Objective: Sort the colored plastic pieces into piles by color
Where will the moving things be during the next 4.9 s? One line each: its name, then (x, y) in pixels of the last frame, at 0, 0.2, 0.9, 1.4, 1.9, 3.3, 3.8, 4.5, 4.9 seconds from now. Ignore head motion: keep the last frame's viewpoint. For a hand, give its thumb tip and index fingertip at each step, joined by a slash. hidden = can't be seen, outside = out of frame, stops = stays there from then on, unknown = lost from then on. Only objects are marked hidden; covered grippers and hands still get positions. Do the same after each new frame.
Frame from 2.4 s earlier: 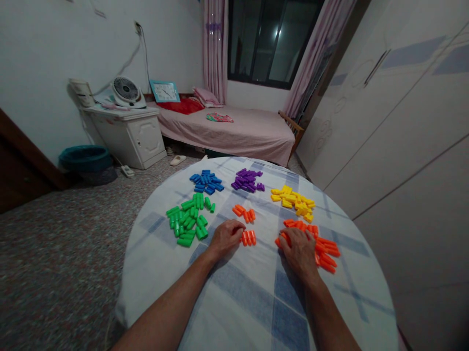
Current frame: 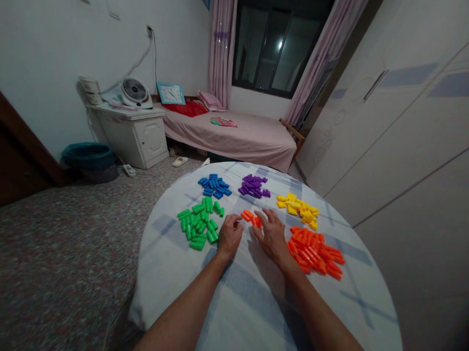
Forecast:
small bunch of orange plastic pieces: (251, 217) (248, 213) (270, 237) (302, 240) hidden hidden hidden hidden hidden
large pile of orange plastic pieces: (314, 253) (314, 253) (314, 253) (314, 253) (317, 253) (299, 253) (295, 254) (310, 243) (309, 241)
left hand: (238, 224)/(243, 219) (238, 224)/(244, 219) (240, 227)/(245, 224) (241, 228)/(246, 226) (242, 228)/(246, 226) (243, 228)/(247, 227) (243, 228)/(247, 227) (293, 292)/(293, 286) (277, 270)/(280, 259)
right hand: (256, 225)/(255, 212) (241, 224)/(240, 213) (269, 242)/(264, 238) (301, 240)/(297, 234) (340, 247)/(333, 240) (296, 240)/(291, 230) (288, 237)/(284, 228) (297, 235)/(290, 229) (293, 236)/(286, 231)

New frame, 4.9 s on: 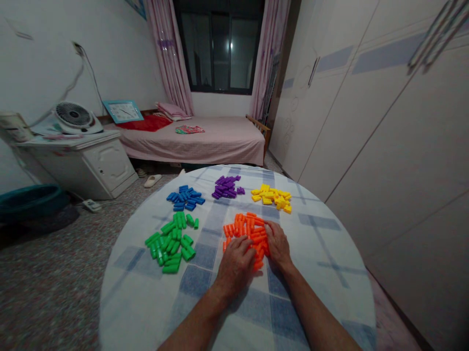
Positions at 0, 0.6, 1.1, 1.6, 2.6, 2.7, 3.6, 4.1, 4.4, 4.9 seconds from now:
large pile of orange plastic pieces: (249, 237) (245, 240) (244, 243) stops
left hand: (259, 265)/(260, 253) (242, 244)/(237, 232) (239, 242)/(240, 236) (228, 231)/(234, 228) (237, 241)/(238, 236) stops
right hand: (268, 226)/(262, 223) (253, 236)/(252, 224) (250, 240)/(247, 229) (253, 237)/(248, 230) (248, 246)/(245, 232) (247, 250)/(245, 232) (253, 241)/(248, 230) (251, 244)/(248, 232) (255, 240)/(249, 232) (250, 245)/(247, 233)

